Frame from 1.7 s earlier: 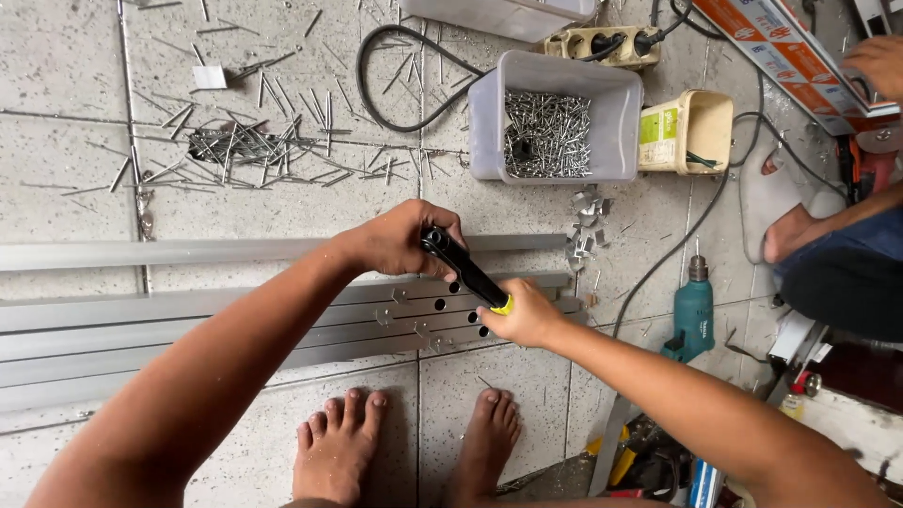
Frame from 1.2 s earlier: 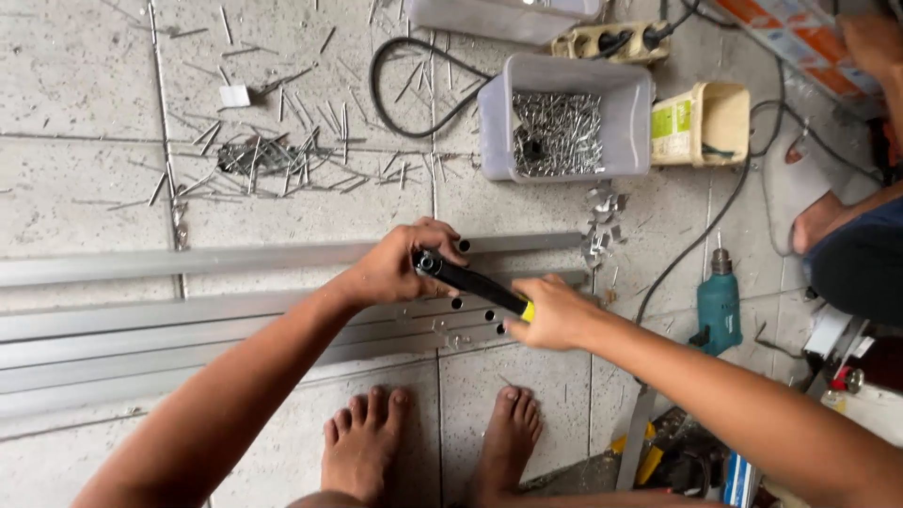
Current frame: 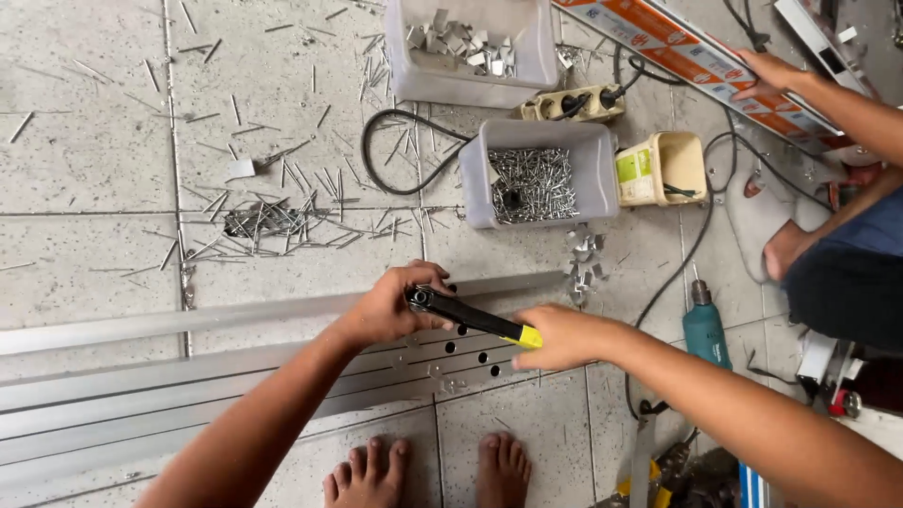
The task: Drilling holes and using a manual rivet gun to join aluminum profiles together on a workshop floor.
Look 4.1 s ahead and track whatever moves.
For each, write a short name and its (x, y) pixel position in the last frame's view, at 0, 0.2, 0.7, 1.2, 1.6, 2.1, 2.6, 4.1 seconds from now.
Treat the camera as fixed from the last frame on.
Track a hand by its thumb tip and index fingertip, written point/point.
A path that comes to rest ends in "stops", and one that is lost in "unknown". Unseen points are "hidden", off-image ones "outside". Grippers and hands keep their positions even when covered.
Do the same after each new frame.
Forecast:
black rivet gun with yellow grips: (473, 317) (466, 322) (573, 332) (593, 419) (559, 403) stops
aluminum profile with hole and bracket: (282, 309) (261, 321) (247, 346) (233, 324) (336, 324) (336, 324) (336, 324) hidden
aluminum profile with hole and bracket: (247, 364) (247, 364) (247, 364) (273, 365) (499, 315) stops
aluminum profile with hole and bracket: (226, 391) (226, 391) (226, 391) (275, 386) (462, 337) stops
aluminum profile with hole and bracket: (205, 415) (205, 415) (205, 415) (282, 410) (356, 405) stops
aluminum profile with hole and bracket: (176, 443) (176, 443) (176, 443) (247, 417) (258, 425) (279, 417) (282, 416) (290, 416)
left hand: (451, 332)/(445, 300) (448, 336)/(438, 300) (385, 432)/(381, 309) (366, 393)/(353, 309) (371, 422)/(374, 384) (411, 396)/(412, 378) (408, 392)/(411, 377) (405, 393)/(402, 387)
right hand: (525, 369)/(532, 351) (499, 361)/(509, 341) (582, 391)/(592, 390) (594, 457)/(614, 456) (509, 394)/(502, 376) (437, 400)/(444, 397) (432, 384)/(426, 375) (431, 373)/(422, 366)

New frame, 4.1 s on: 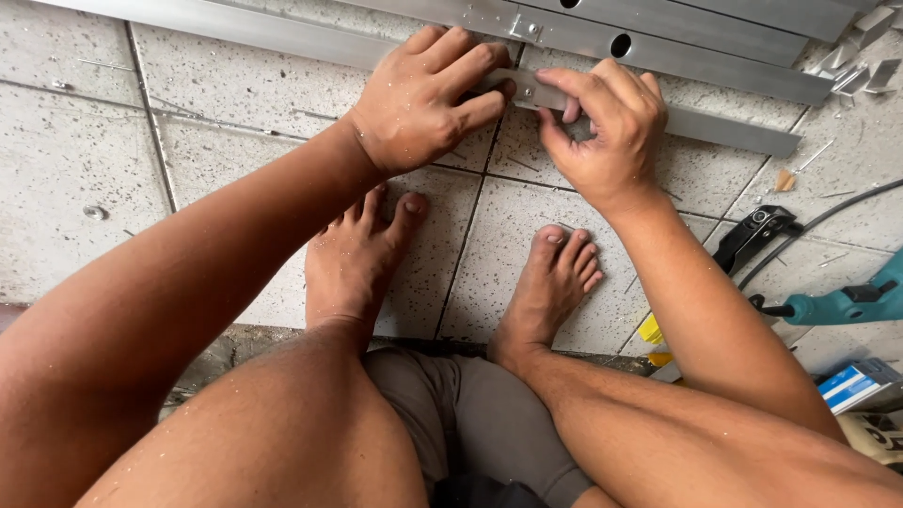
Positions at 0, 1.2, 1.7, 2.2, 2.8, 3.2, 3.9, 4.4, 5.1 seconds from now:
aluminum profile with hole and bracket: (473, 13) (473, 13) outside (329, 1) (338, 2) (337, 4) outside (319, 4) outside
aluminum profile with hole and bracket: (310, 41) (307, 49) (272, 58) stops
left hand: (496, 103)/(494, 89) (497, 112)/(488, 106) (520, 71)/(530, 17) (529, 67)/(520, 54) (523, 62)/(511, 59) (525, 67)/(516, 53) (525, 66)/(514, 53) (501, 75)/(516, 36) (487, 80)/(517, 34)
right hand: (548, 99)/(541, 78) (536, 105)/(535, 83) (558, 85)/(562, 46) (540, 77)/(551, 43) (545, 69)/(546, 34) (539, 68)/(543, 34) (534, 67)/(544, 33) (548, 77)/(543, 31) (552, 79)/(551, 42)

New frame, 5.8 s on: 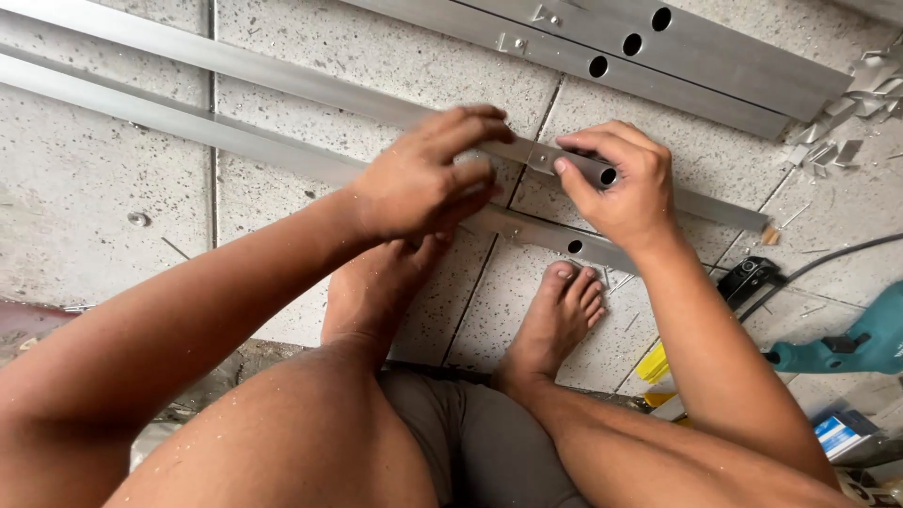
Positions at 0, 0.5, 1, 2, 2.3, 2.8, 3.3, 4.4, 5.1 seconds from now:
aluminum profile with hole and bracket: (466, 24) (330, 29) (361, 49) (365, 51) (362, 47) (351, 51) (341, 47) (350, 43) (307, 52)
left hand: (501, 175)/(484, 167) (487, 100)/(493, 78) (528, 125)/(539, 77) (523, 118)/(535, 88) (519, 120)/(530, 88) (529, 129)/(527, 91) (525, 114)/(524, 90) (531, 109)/(521, 104) (520, 116)/(522, 99)
right hand: (559, 157)/(559, 136) (562, 127)/(559, 100) (554, 127)/(553, 111) (552, 123)/(555, 122) (553, 122)/(559, 120) (549, 126)/(551, 117) (549, 123)/(548, 119) (553, 118)/(557, 81) (564, 137)/(562, 96)

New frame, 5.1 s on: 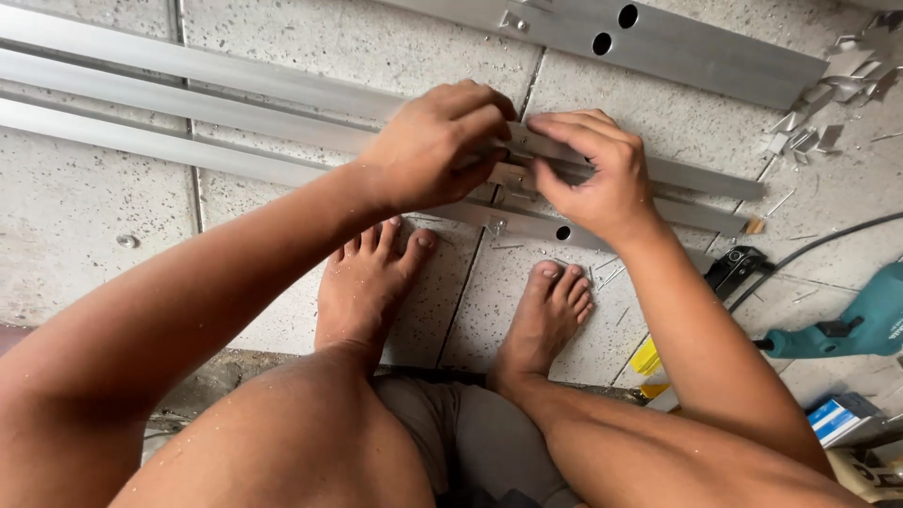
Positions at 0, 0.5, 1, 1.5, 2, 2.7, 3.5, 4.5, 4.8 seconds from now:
aluminum profile with hole and bracket: (691, 34) (691, 34) (691, 34) (691, 34) (691, 34) (691, 34) (691, 34) outside outside
aluminum profile with hole and bracket: (550, 30) (344, 50) (357, 49) (356, 52) (355, 50) (318, 44) (282, 50) stops
aluminum profile with hole and bracket: (296, 86) (280, 97) stops
left hand: (498, 141)/(499, 125) (503, 93)/(493, 89) (508, 104)/(496, 93) (512, 99)/(509, 81) (495, 107)/(503, 72) (499, 114)/(506, 70) (503, 70)/(514, 21) (518, 38)/(509, 32) (519, 43)/(510, 32)
right hand: (541, 158)/(536, 121) (548, 131)/(547, 96) (525, 113)/(527, 81) (527, 110)/(519, 80) (530, 108)/(525, 83) (526, 107)/(523, 87) (559, 74)/(560, 42) (541, 51)/(540, 23) (542, 50)/(540, 26)

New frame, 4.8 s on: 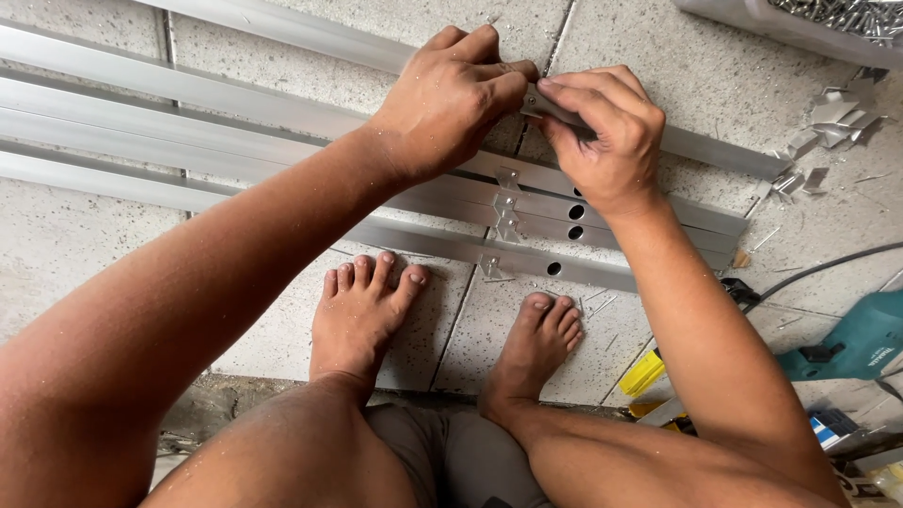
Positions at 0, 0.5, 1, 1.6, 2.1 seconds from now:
aluminum profile with hole and bracket: (325, 38) (327, 35) (439, 64) (437, 42) (437, 42)
aluminum profile with hole and bracket: (183, 198) (183, 198) (183, 198) (352, 209) (344, 200)
left hand: (521, 107)/(511, 95) (500, 110)/(519, 73) (485, 172)/(517, 125) (432, 234)/(473, 201) (446, 228)/(478, 190)
right hand: (543, 109)/(542, 90) (545, 112)/(544, 90) (691, 202)/(714, 170) (746, 260)/(767, 242) (725, 258)/(746, 241)

